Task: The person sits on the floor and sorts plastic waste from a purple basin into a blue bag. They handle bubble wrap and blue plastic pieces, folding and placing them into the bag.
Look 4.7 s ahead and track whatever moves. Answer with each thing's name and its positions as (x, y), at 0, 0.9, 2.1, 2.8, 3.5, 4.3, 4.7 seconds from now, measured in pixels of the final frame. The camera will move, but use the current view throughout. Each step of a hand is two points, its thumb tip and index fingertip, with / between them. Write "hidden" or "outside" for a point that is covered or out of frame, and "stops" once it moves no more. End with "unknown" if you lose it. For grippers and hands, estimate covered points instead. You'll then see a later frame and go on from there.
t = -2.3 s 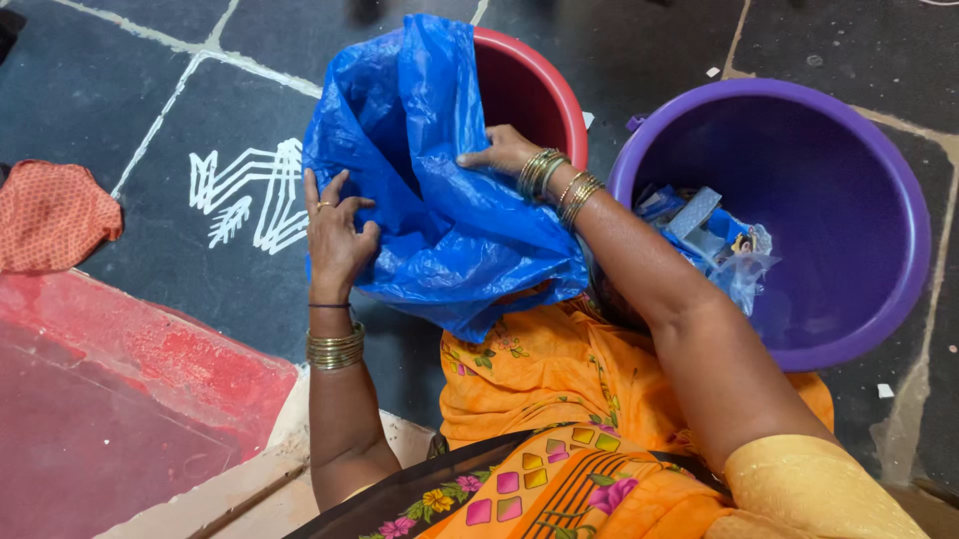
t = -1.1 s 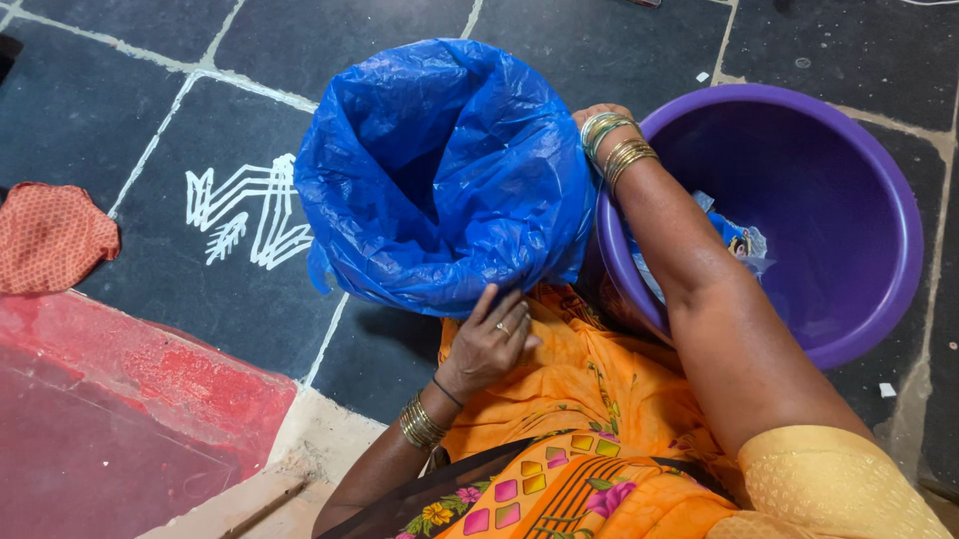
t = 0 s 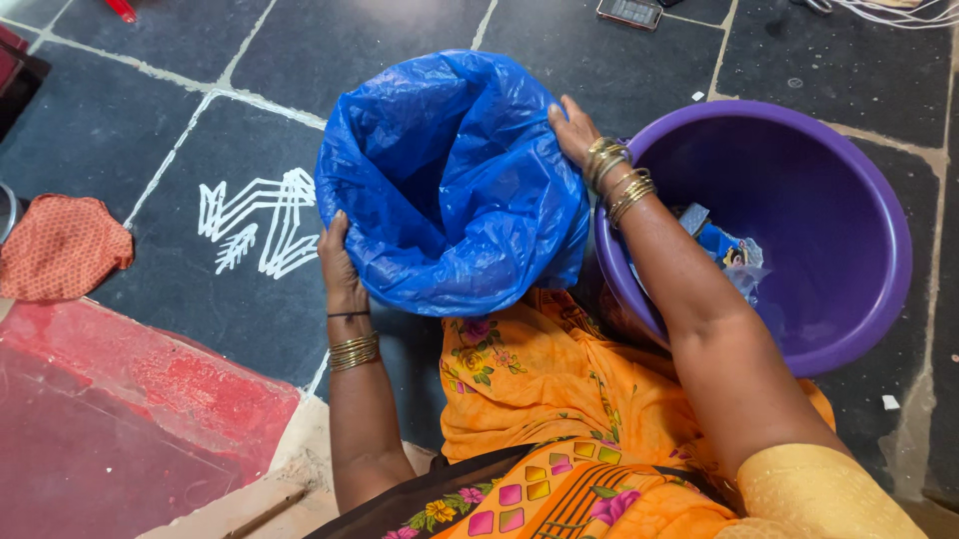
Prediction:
red plastic bucket: hidden hidden (432, 285) hidden hidden (494, 306) (469, 300)
white bubble wrap piece: hidden hidden hidden hidden hidden (651, 305) (675, 262)
left hand: (338, 211)/(353, 200) (345, 259)/(370, 235) (368, 183)/(365, 167) (475, 164)/(447, 125) (523, 298)/(512, 259) (560, 262)/(529, 194) (680, 295)/(672, 261)
right hand: (549, 102)/(563, 91) (580, 120)/(572, 125) (565, 180)/(553, 114) (563, 180)/(552, 121) (563, 172)/(551, 115) (666, 227)/(686, 190) (637, 301)/(642, 278)

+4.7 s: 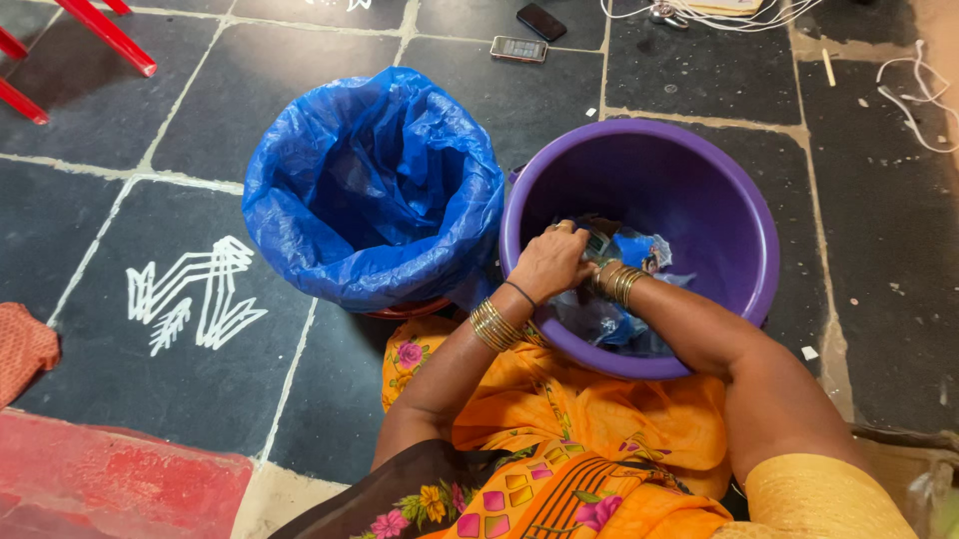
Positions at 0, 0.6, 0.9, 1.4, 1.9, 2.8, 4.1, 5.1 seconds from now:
white bubble wrap piece: (591, 242) (610, 169) (586, 166) (583, 163) (587, 189) (576, 211) (558, 180) (558, 179)
left hand: (594, 265)/(582, 237) (586, 173)/(578, 175) (566, 175)/(565, 175) (563, 171)/(562, 167) (553, 167)/(562, 163) (569, 178)/(562, 177) (524, 160)/(518, 145) (529, 173)/(535, 150)
right hand: (570, 285)/(571, 265) (619, 174)/(622, 120) (622, 155)/(653, 111) (599, 166)/(593, 157) (604, 167)/(598, 159) (580, 184)/(582, 182) (591, 201)/(563, 174) (602, 197)/(563, 172)

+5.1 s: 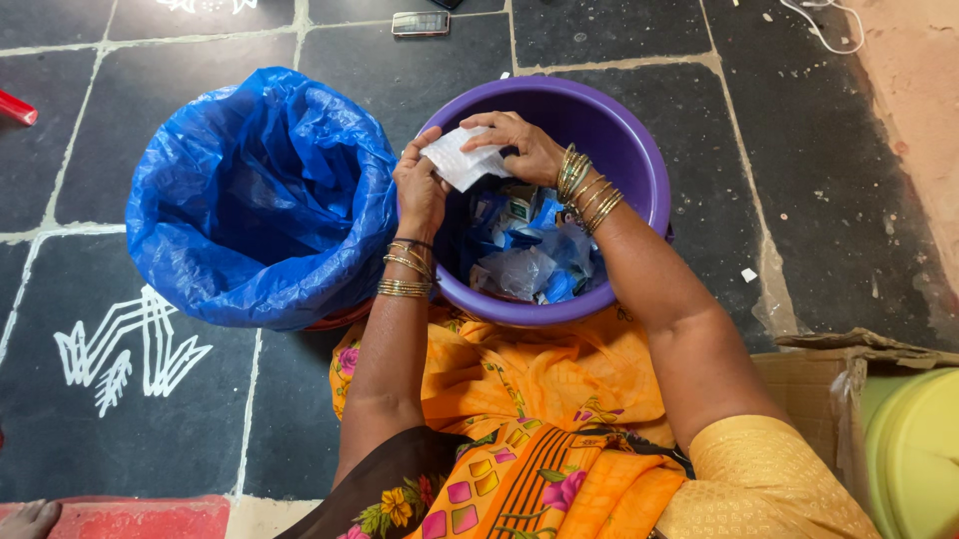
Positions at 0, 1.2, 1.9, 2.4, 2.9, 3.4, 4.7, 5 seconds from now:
white bubble wrap piece: (466, 156) (476, 144) (490, 149) (499, 156) (487, 159) (491, 168) (480, 172) (478, 149)
left hand: (435, 156)/(437, 130) (456, 144)/(464, 130) (475, 156)/(468, 140) (485, 161)/(466, 168) (465, 151)/(461, 157) (478, 159)/(465, 168) (458, 156)/(456, 148) (463, 154)/(451, 143)
right hand: (510, 168)/(464, 150) (483, 137)/(482, 121) (500, 138)/(497, 132) (502, 137)/(501, 132) (494, 139)/(492, 102) (488, 147)/(487, 134) (479, 158)/(477, 124) (492, 137)/(498, 132)

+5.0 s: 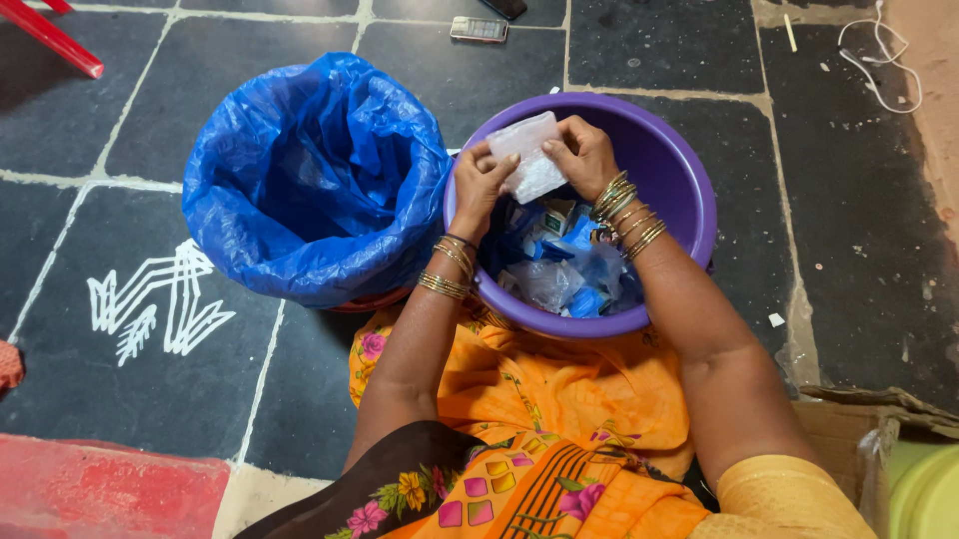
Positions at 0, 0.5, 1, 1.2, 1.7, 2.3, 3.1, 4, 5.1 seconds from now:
white bubble wrap piece: (529, 156) (522, 153) (528, 161) (531, 164) (532, 166) (527, 145) (510, 163) (525, 179) (540, 160)
left hand: (514, 159)/(502, 147) (503, 155)/(510, 145) (515, 160)/(518, 146) (515, 161)/(521, 151) (508, 161)/(513, 157) (521, 160)/(523, 141) (520, 168)/(525, 164) (539, 182)/(537, 193) (534, 173)/(532, 187)
right hand: (545, 146)/(550, 142) (547, 139)/(541, 129) (536, 160)/(537, 142) (533, 166)/(529, 151) (556, 160)/(541, 154) (549, 144)/(545, 133) (528, 164)/(529, 141) (522, 154)/(529, 157) (538, 150)/(538, 137)

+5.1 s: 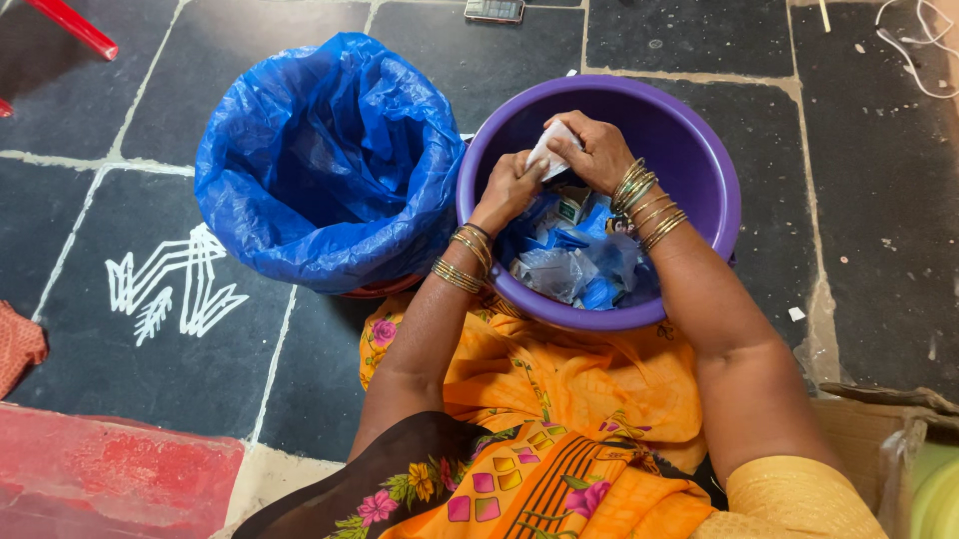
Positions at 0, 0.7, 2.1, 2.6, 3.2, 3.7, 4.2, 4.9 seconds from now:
left hand: (547, 161)/(545, 175) (520, 143)/(524, 159) (537, 156)/(535, 147) (551, 172)/(537, 158) (547, 177)/(546, 185) (555, 175)/(546, 182) (551, 156)/(543, 161) (518, 141)/(519, 134)
right hand: (551, 138)/(551, 124) (549, 166)/(536, 120) (551, 159)/(542, 110) (553, 162)/(545, 152) (545, 170)/(532, 147) (548, 149)/(544, 143) (561, 131)/(560, 122) (559, 134)/(558, 97)

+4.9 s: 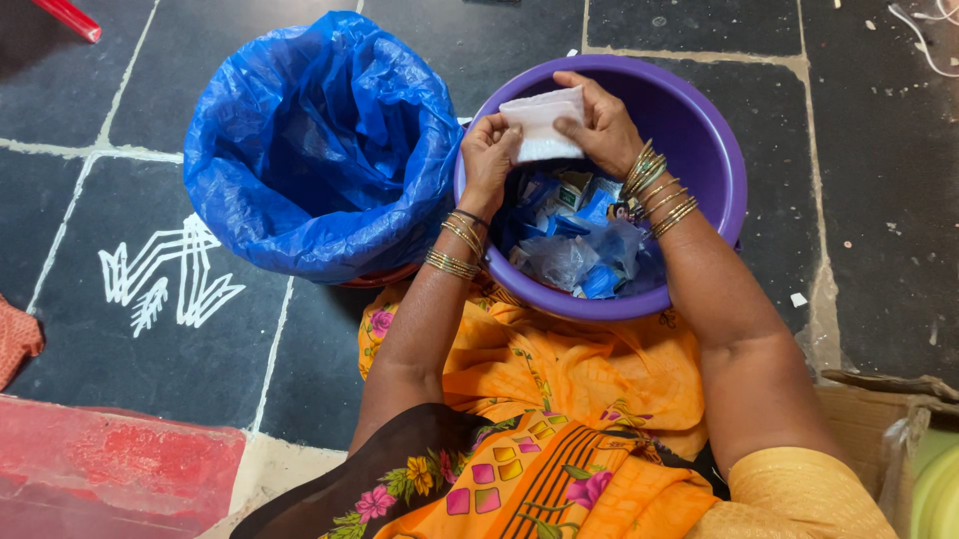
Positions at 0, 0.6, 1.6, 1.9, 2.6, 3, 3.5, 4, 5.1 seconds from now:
white bubble wrap piece: (544, 124) (554, 137) (556, 138) (552, 140) (551, 137) (548, 141) (548, 149) (550, 110) (546, 125)
left hand: (517, 128)/(517, 121) (535, 135)/(523, 141) (541, 142)/(531, 138) (537, 137)/(526, 123) (540, 137)/(538, 122) (533, 133)/(534, 124) (531, 129)/(533, 127) (539, 131)/(538, 124) (538, 136)/(540, 125)
right hand: (560, 120)/(558, 82) (552, 140)/(550, 125) (567, 119)/(570, 102) (561, 129)/(562, 104) (563, 133)/(565, 117) (560, 136)/(556, 129) (549, 126)/(553, 112) (574, 107)/(586, 91) (546, 144)/(541, 131)

